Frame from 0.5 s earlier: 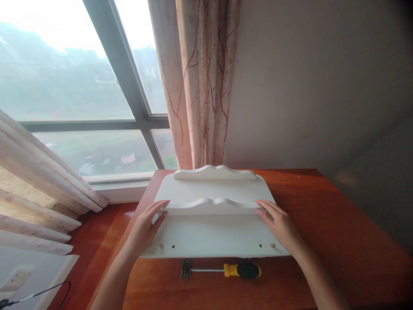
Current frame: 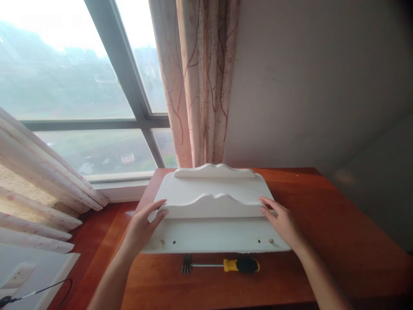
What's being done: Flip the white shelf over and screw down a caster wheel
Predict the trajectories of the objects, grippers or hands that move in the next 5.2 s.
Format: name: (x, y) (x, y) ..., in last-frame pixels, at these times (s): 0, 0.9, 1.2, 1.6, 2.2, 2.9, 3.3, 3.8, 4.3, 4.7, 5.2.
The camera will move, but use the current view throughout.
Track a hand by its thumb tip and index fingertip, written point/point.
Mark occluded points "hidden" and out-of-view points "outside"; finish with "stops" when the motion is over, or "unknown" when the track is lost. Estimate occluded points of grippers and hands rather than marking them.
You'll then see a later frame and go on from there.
white scalloped rail: (214, 207) (216, 219) (216, 220) (216, 228) (217, 236) stops
left hand: (166, 212)/(165, 203) (165, 227)/(166, 223) (163, 229)/(164, 224) (162, 235)/(163, 224) (158, 244)/(161, 233) stops
right hand: (262, 208)/(258, 201) (269, 220)/(264, 212) (270, 221)/(265, 214) (274, 229)/(269, 220) (279, 242)/(274, 233) (278, 243)/(272, 235) (278, 243)/(272, 234) (278, 243)/(272, 234) (277, 243)/(271, 233) (278, 244)/(271, 233) (280, 240)/(272, 230)

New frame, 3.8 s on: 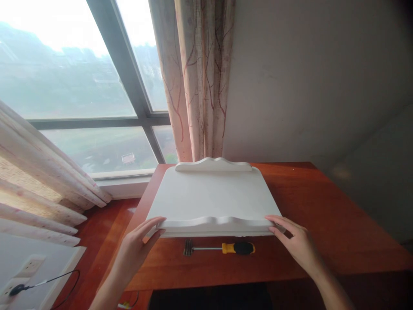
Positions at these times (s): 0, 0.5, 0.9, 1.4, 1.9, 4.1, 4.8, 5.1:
white scalloped rail: (214, 165) (214, 165) (214, 165) (214, 165) (213, 166) (214, 234) hidden hidden
left hand: (163, 230)/(163, 221) (163, 230)/(164, 221) (163, 230)/(164, 222) (161, 228)/(164, 219) (177, 177)/(179, 164) (152, 190)/(157, 184) (159, 189)/(164, 182) (160, 190)/(165, 183)
right hand: (272, 227)/(266, 220) (270, 228)/(266, 220) (271, 228)/(266, 219) (273, 224)/(266, 217) (250, 175)/(246, 162) (269, 184)/(267, 177) (265, 186)/(258, 178) (265, 185)/(259, 177)

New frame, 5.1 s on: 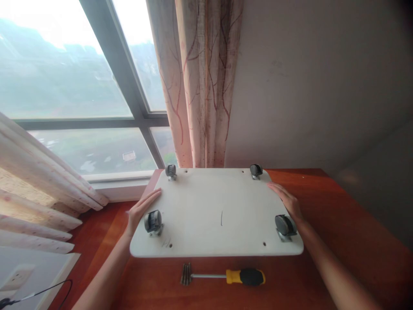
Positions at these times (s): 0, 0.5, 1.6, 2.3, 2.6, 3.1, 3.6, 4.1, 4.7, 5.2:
yellow and black screwdriver: (232, 276) (232, 276) (232, 276) (232, 276) (232, 276) (232, 276) (232, 276) (235, 277) (238, 277) (240, 276)
left hand: (155, 204)/(161, 194) (151, 211)/(148, 200) (134, 229)/(148, 219) (147, 224)/(149, 209) (148, 224)/(151, 209) (160, 263)/(161, 259) (183, 282)/(191, 270) (185, 279)/(193, 270) (188, 280)/(196, 271) (195, 274)/(202, 272)
right hand: (275, 197)/(267, 188) (286, 198)/(285, 183) (296, 218)/(288, 210) (286, 210)/(284, 202) (288, 211)/(285, 200) (300, 267)/(292, 260) (250, 289)/(237, 273) (252, 280)/(242, 274) (253, 279)/(245, 273) (256, 278)/(247, 272)

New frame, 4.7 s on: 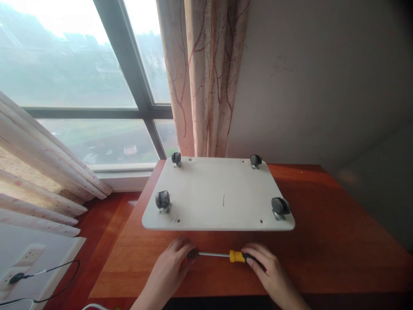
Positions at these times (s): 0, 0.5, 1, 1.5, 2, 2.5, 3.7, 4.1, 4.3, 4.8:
yellow and black screwdriver: (234, 256) (236, 256) (242, 254) (251, 257) (251, 259) (271, 264) (289, 203) (286, 205) (285, 206) (285, 208)
dark metal screw: (193, 254) (197, 251) (199, 244) (202, 246) (202, 246) (220, 256) (260, 220) (261, 219) (266, 225) (265, 225)
left hand: (188, 257)/(196, 250) (195, 253)/(201, 252) (198, 247)/(204, 244) (201, 249)/(206, 246) (200, 247)/(206, 246) (222, 254)/(225, 256) (261, 220)/(266, 220) (259, 221)/(263, 221) (252, 230)/(258, 229) (219, 248)/(223, 222)
right hand: (248, 258)/(241, 253) (251, 258)/(243, 253) (260, 259)/(251, 254) (273, 258)/(265, 256) (272, 259)/(266, 259) (285, 268)/(274, 252) (284, 187)/(281, 183) (292, 198)/(283, 191) (291, 202)/(278, 186) (295, 202)/(279, 184)

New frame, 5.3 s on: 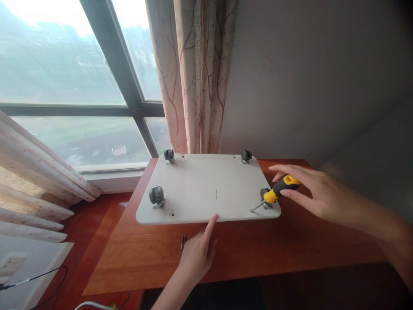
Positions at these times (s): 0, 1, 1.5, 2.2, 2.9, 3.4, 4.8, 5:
yellow and black screwdriver: (273, 195) (273, 197) (273, 198) (273, 199) (273, 197) (273, 197) (275, 220) (269, 226)
left hand: (210, 240)/(213, 215) (211, 240)/(213, 215) (211, 242)/(210, 216) (188, 243)/(185, 219) (187, 243)/(185, 219) (188, 244)/(185, 219) (204, 243)/(208, 245) (211, 245)/(213, 247)
right hand: (283, 187)/(271, 172) (284, 193)/(270, 177) (281, 195)/(270, 177) (278, 195)/(272, 175) (278, 190)/(275, 176) (278, 192)/(275, 177) (288, 216)/(284, 202) (286, 219)/(281, 206)

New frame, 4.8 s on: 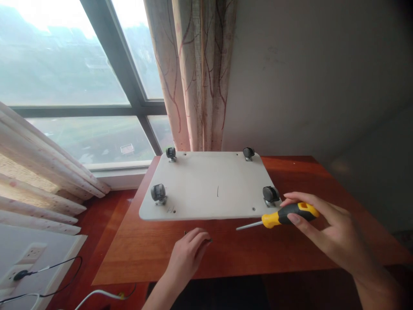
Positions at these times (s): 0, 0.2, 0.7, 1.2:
yellow and black screwdriver: (276, 219) (269, 225) (264, 227) (262, 229)
dark metal screw: (207, 241) (215, 241) (215, 245) (216, 246)
left hand: (205, 240)/(209, 242) (212, 241)/(214, 244) (213, 245)/(216, 247) (214, 246)/(218, 249)
right hand: (290, 215)/(285, 201) (287, 218)/(282, 205) (281, 220)/(277, 208) (277, 224)/(275, 210)

